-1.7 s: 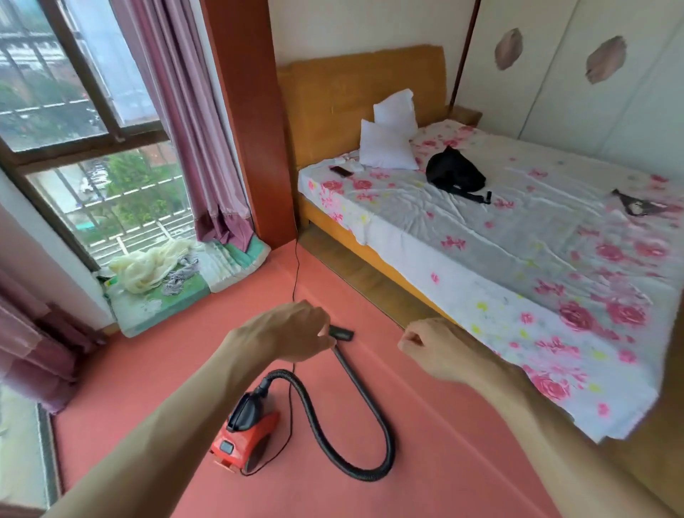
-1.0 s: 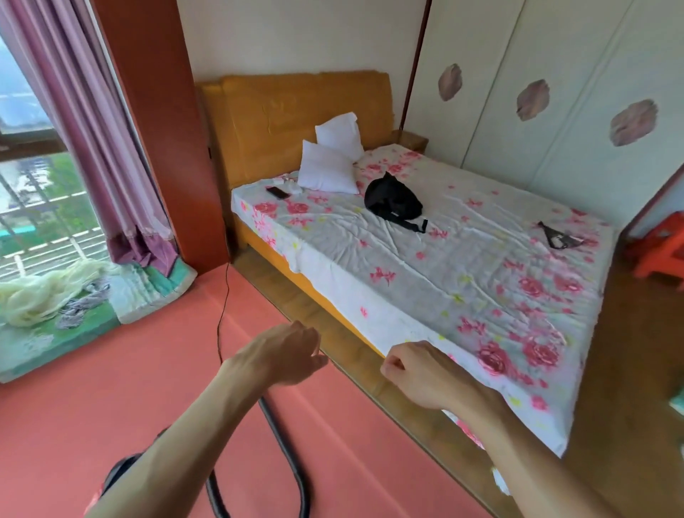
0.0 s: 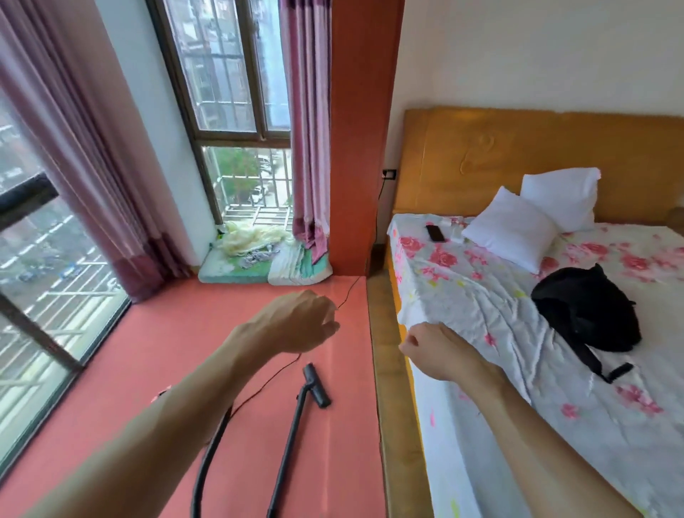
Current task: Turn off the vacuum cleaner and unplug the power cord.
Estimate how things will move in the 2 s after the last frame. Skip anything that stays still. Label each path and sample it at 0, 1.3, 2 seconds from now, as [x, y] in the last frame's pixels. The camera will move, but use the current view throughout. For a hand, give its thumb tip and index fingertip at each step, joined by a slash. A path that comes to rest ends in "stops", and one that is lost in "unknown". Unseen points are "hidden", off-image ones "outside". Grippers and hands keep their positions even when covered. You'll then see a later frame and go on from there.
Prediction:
left hand: [337, 321]/[325, 325] [387, 173]/[379, 178] [387, 144]/[382, 149]
right hand: [410, 340]/[419, 355] [428, 173]/[433, 173] [414, 148]/[418, 148]

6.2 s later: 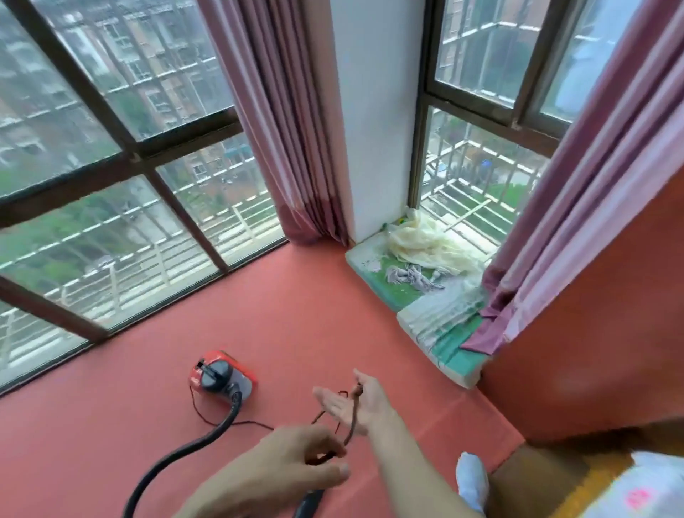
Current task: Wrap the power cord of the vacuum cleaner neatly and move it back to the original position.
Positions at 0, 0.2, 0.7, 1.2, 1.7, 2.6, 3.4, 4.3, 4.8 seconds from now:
black power cord: [348, 433] [298, 431] [255, 452] [153, 457] [76, 477] [229, 319] [219, 472] outside [193, 431]
left hand: [349, 465]/[347, 460] [291, 458]/[292, 442] [344, 496]/[330, 503] outside/[163, 503] [123, 507]/[95, 511] [151, 330]/[177, 298] [191, 504]/[207, 480] outside [164, 424]/[178, 405]
right hand: [350, 376]/[351, 389] [308, 381]/[311, 394] [257, 394]/[272, 399] [170, 359]/[178, 361] [52, 405]/[39, 409] [233, 269]/[231, 283] [223, 396]/[216, 443] [152, 503]/outside [187, 430]/[197, 438]

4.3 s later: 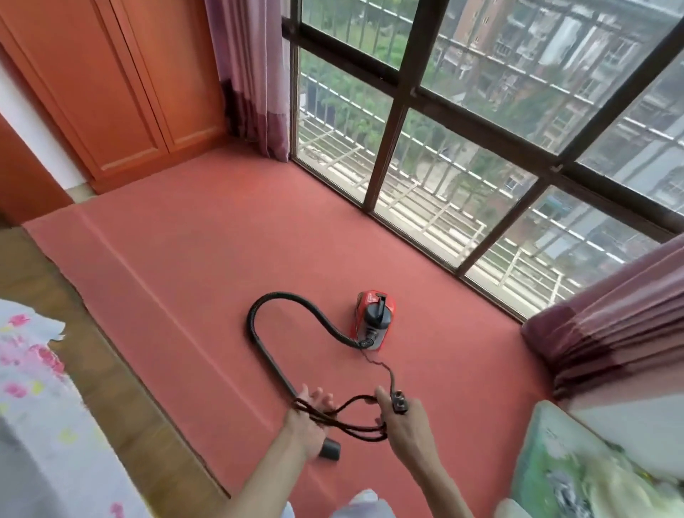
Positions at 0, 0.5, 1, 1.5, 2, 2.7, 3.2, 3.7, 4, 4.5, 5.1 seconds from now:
black power cord: [351, 419] [409, 377] [381, 357] [301, 305] [265, 299] [279, 292] [285, 311] [303, 312] [305, 307] [297, 302] [299, 329]
left hand: [303, 388]/[318, 388] [386, 334]/[407, 341] [350, 334]/[361, 331] [292, 300]/[281, 297] [251, 289]/[259, 291] [295, 284]/[288, 292] [306, 300]/[303, 299] [300, 300]/[301, 301] [307, 300]/[312, 301] [293, 303]/[292, 307] [319, 295]/[319, 297]
right hand: [377, 389]/[364, 406] [426, 387]/[429, 403] [405, 381]/[395, 372] [324, 310]/[309, 311] [280, 302]/[280, 307] [278, 293]/[277, 295] [284, 320]/[289, 319] [324, 321]/[309, 324] [320, 314]/[305, 315] [304, 305]/[301, 303] [302, 331]/[311, 332]

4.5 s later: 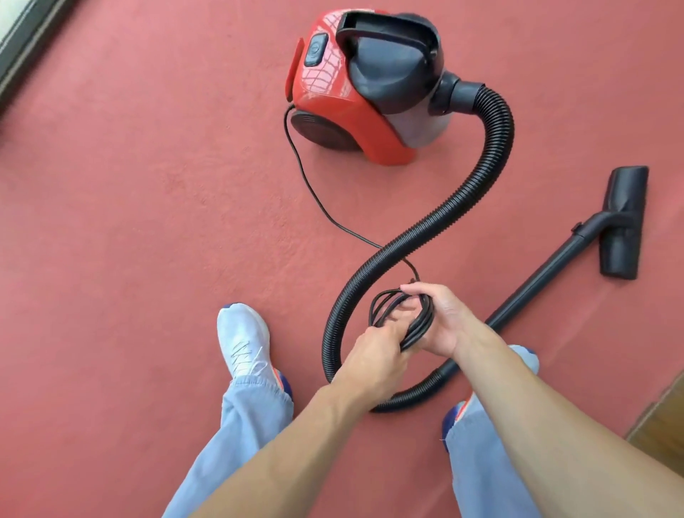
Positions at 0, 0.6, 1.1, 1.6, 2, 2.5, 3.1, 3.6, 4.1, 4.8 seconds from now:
red canister vacuum cleaner: [369, 85] [369, 85] [369, 85] [369, 85] [369, 85] [369, 85] [369, 85] [369, 85] [369, 85] [356, 91]
black power cord: [402, 317] [431, 288] [379, 230] [320, 220] [273, 213] [124, 254] [146, 74] outside outside [411, 58]
left hand: [423, 338]/[422, 332] [343, 248]/[349, 246] [376, 230]/[371, 239] [308, 200]/[313, 203] [258, 156]/[262, 204] [147, 222]/[144, 238] [216, 18]/[246, 15] outside outside [394, 35]/[413, 26]
right hand: [397, 291]/[404, 307] [440, 281]/[427, 256] [386, 241]/[380, 211] [442, 232]/[431, 226] [335, 159]/[325, 190] [125, 126]/[91, 130] outside/[63, 26] outside outside [377, 66]/[375, 66]

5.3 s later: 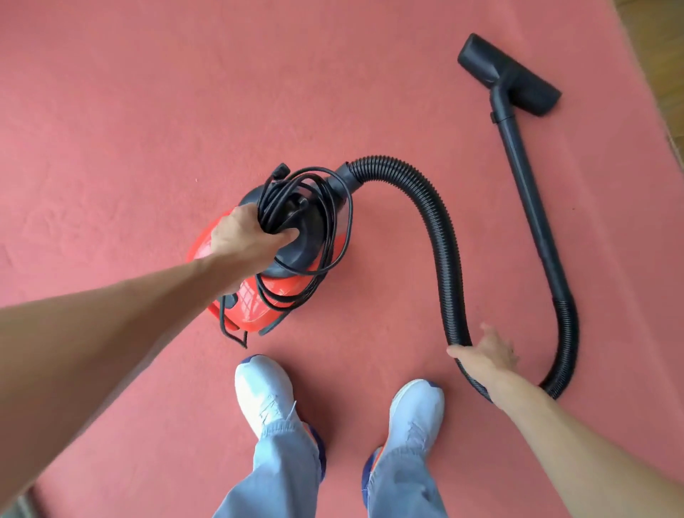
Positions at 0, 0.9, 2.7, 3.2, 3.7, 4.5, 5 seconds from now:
red canister vacuum cleaner: [273, 256] [289, 299] hidden hidden hidden hidden hidden
black power cord: [302, 235] [269, 264] hidden hidden hidden hidden hidden
black vacuum hose with wand and nozzle: [460, 342] [296, 312] hidden hidden hidden hidden hidden
left hand: [296, 227]/[280, 226] [305, 284]/[291, 276] unknown
right hand: [449, 351]/[475, 331] [278, 177]/[277, 194] unknown

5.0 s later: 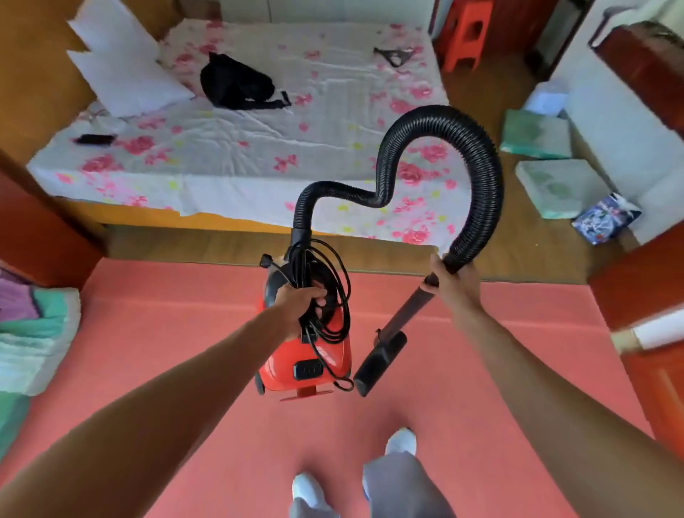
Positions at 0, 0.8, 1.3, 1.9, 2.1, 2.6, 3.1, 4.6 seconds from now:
red canister vacuum cleaner: [303, 331] [547, 274] [617, 232] [673, 239] [658, 247] [604, 276] [598, 283] [617, 274]
black power cord: [321, 290] [563, 243] [642, 215] [681, 224] [668, 235] [620, 277] [612, 284] [626, 267]
black vacuum hose with wand and nozzle: [476, 150] [674, 151] outside outside outside [670, 236] [636, 249] [641, 249]
left hand: [325, 298]/[322, 293] [563, 251]/[563, 246] [641, 220]/[634, 218] outside/[679, 230] [680, 240]/[664, 243] [629, 280]/[621, 283] [621, 286]/[611, 289] [619, 268]/[617, 270]
right hand: [429, 258]/[439, 262] [621, 225]/[629, 230] outside outside outside [657, 262]/[665, 264] [628, 271]/[636, 270] [652, 281]/[655, 285]

